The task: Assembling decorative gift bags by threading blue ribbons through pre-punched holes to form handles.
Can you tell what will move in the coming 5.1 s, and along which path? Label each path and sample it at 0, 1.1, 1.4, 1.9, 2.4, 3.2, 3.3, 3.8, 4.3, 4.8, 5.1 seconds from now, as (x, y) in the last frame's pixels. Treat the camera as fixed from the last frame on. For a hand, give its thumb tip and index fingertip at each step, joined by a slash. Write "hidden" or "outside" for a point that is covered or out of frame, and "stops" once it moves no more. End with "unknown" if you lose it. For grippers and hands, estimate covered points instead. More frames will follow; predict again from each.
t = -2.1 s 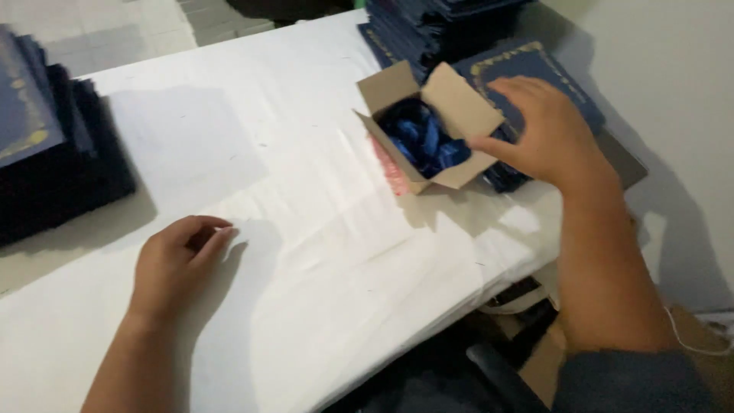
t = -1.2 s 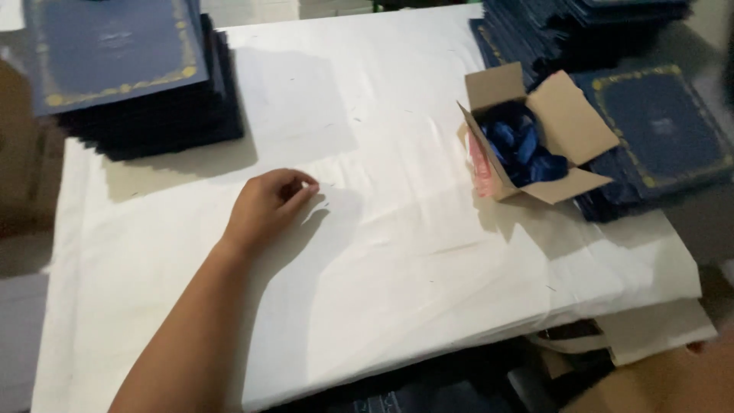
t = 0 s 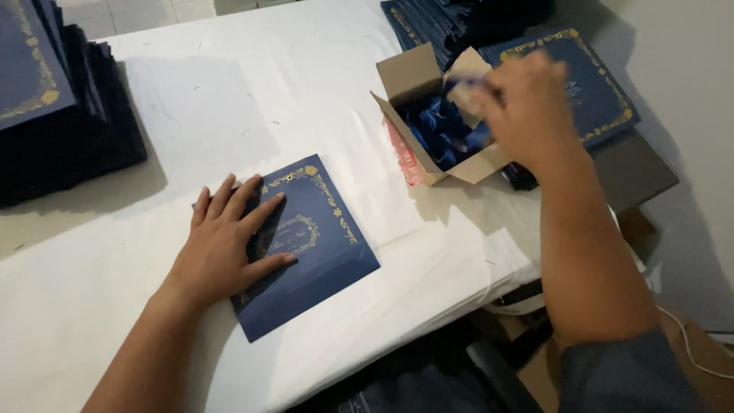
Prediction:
blue satin ribbon: (461, 85) (373, 221) (367, 221) (369, 214) (379, 202) (363, 201) (361, 201) (358, 199) (357, 201) (356, 192) (357, 192)
left hand: (293, 260)/(281, 196) (281, 258)/(272, 271) (287, 248)/(283, 255) (268, 224)/(268, 225) (249, 218)/(249, 221) (257, 212)/(256, 221) (256, 212)/(257, 220) (242, 211)/(241, 190) (250, 212)/(252, 210) (245, 210)/(248, 203) (248, 212)/(251, 212)
right hand: (474, 96)/(481, 93) (445, 200)/(455, 202) (391, 246)/(394, 213) (232, 258)/(222, 201) (266, 214)/(262, 201) (262, 222)/(251, 208) (264, 220)/(254, 208) (261, 207)/(265, 207) (259, 206)/(262, 209) (266, 207)/(264, 208) (266, 205)/(265, 212)

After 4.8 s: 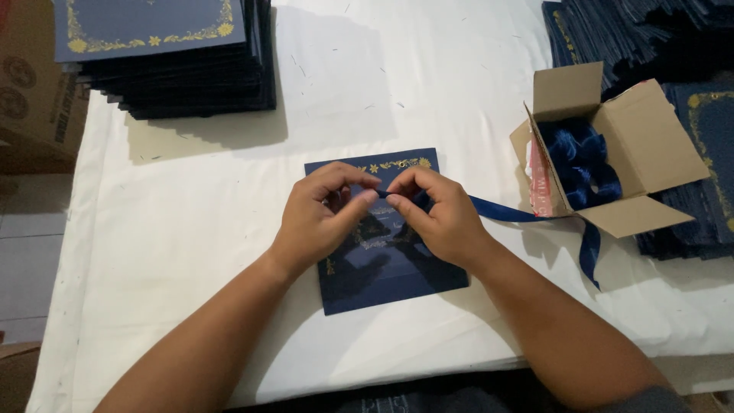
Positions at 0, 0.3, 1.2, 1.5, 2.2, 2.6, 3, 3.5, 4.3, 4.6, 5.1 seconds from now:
blue satin ribbon: (493, 210) (493, 211) (493, 208) (494, 206) (494, 207) (492, 206) (492, 204) (493, 205) (492, 207) (497, 208) (532, 215)
left hand: (374, 193)/(377, 186) (373, 195)/(374, 194) (374, 193)/(377, 191) (377, 204)/(383, 196) (376, 203)/(382, 197) (371, 203)/(379, 198) (377, 209)/(378, 202) (380, 213)/(385, 206) (378, 204)/(382, 209) (366, 176)/(369, 176) (387, 180)/(384, 163)
right hand: (392, 195)/(387, 195) (393, 193)/(387, 199) (394, 196)/(389, 203) (393, 199)/(391, 206) (392, 198)/(389, 202) (393, 196)/(382, 200) (391, 200)/(385, 202) (391, 197)/(388, 208) (386, 204)/(383, 202) (393, 193)/(391, 192) (428, 162)/(431, 164)

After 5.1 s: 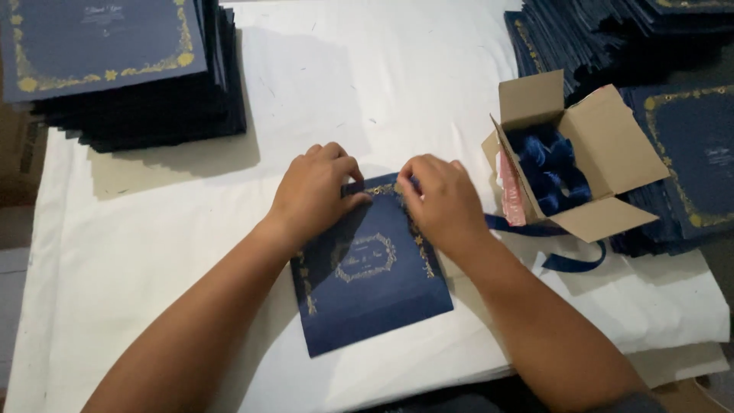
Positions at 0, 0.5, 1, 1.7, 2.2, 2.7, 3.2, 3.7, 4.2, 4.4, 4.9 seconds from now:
navy paper gift bag with gold floral border: (365, 260) (365, 268) (378, 279) (387, 281) (386, 277) (386, 282) (376, 285) (375, 285) (377, 289) stops
blue satin ribbon: (505, 225) (488, 221) (486, 219) (487, 218) (481, 217) (478, 218) (474, 223) (496, 227) (399, 199) (388, 154) (340, 177)
left hand: (361, 198)/(357, 181) (360, 203)/(358, 192) (358, 189)/(368, 200) (371, 207)/(376, 200) (369, 202)/(372, 196) (366, 202)/(375, 192) (321, 155)/(323, 132) (383, 206)/(379, 186) (395, 216)/(387, 196) (403, 210)/(392, 202) (292, 94)/(318, 102)
right hand: (400, 178)/(403, 180) (384, 197)/(387, 200) (377, 200)/(382, 203) (376, 201)/(383, 206) (377, 202)/(382, 206) (366, 209)/(375, 184) (372, 222)/(380, 197) (406, 187)/(403, 187) (432, 193)/(426, 188) (387, 198)/(377, 190) (366, 197)/(361, 172)

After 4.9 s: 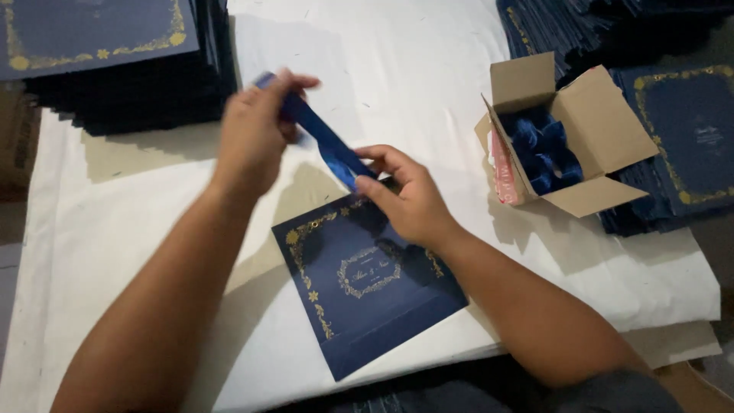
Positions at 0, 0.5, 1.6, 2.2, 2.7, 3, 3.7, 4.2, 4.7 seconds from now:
blue satin ribbon: (336, 158) (365, 190) (350, 180) (343, 187) (344, 188) (349, 185) (354, 182) stops
left hand: (288, 75)/(314, 83) (346, 180)/(345, 184) (362, 217)/(351, 223) (338, 194)/(345, 215) (344, 210)/(346, 204) (345, 212)/(346, 202) (330, 196)/(336, 198) (337, 209)/(341, 190) (343, 214)/(349, 201)
right hand: (362, 178)/(357, 154) (372, 204)/(365, 149) (354, 224)/(342, 193) (352, 217)/(350, 212) (355, 208)/(353, 213) stops

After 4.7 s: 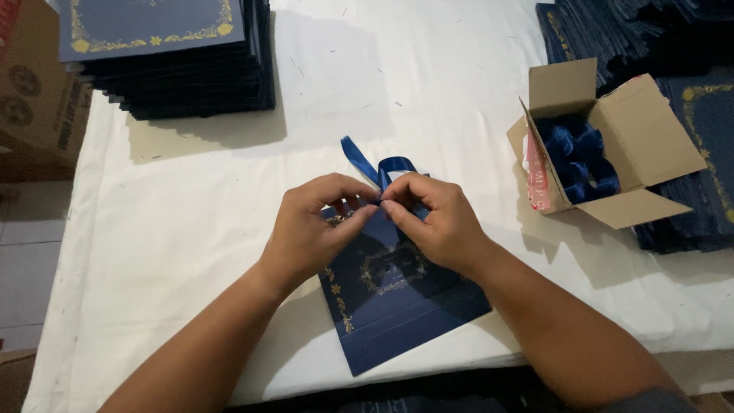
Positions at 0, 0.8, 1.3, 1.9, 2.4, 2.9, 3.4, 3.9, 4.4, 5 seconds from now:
navy paper gift bag with gold floral border: (393, 271) (393, 271) (393, 271) (393, 271) (393, 271) (393, 271) (400, 273) (416, 255) stops
blue satin ribbon: (384, 173) (384, 174) (387, 174) (385, 174) (386, 174) (385, 174) (388, 174) (398, 165) (398, 165) (393, 169)
left hand: (371, 204)/(377, 191) (363, 206)/(370, 203) (373, 220)/(380, 210) (371, 210)/(377, 205) (369, 205)/(374, 211) (341, 199)/(338, 198) (341, 218)/(340, 219) (363, 213)/(364, 217) (359, 213)/(369, 217) (356, 233)/(363, 226)
right hand: (386, 203)/(381, 203) (378, 206)/(368, 207) (391, 190)/(383, 212) (386, 205)/(381, 207) (378, 207)/(371, 202) (383, 202)/(380, 202) (382, 216)/(384, 219) (374, 217)/(381, 224) (372, 219)/(380, 223) (367, 233)/(374, 236)

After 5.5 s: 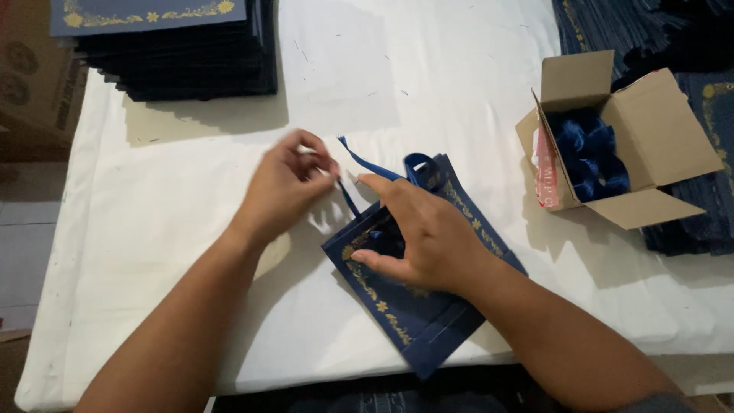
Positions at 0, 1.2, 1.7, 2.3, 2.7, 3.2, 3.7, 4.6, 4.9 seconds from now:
navy paper gift bag with gold floral border: (420, 262) (393, 290) (380, 306) (377, 307) (384, 305) (381, 310) (381, 304) stops
blue satin ribbon: (401, 177) (379, 241) (376, 225) (377, 237) (374, 234) (371, 233) (370, 228) (379, 190) (373, 187)
left hand: (335, 181)/(328, 157) (346, 188)/(343, 188) (339, 167)/(334, 168) (349, 196)/(326, 206) (343, 187)/(335, 190) (336, 167)/(323, 156) (344, 131)/(343, 124) (359, 146)/(371, 139) (363, 145)/(373, 130)
right hand: (354, 253)/(357, 176) (391, 192)/(393, 193) (392, 180)/(394, 170) (393, 194)/(415, 197) (396, 177)/(404, 177) (420, 140)/(422, 159) (391, 142)/(389, 140) (377, 129)/(373, 132) (362, 147)/(359, 153)

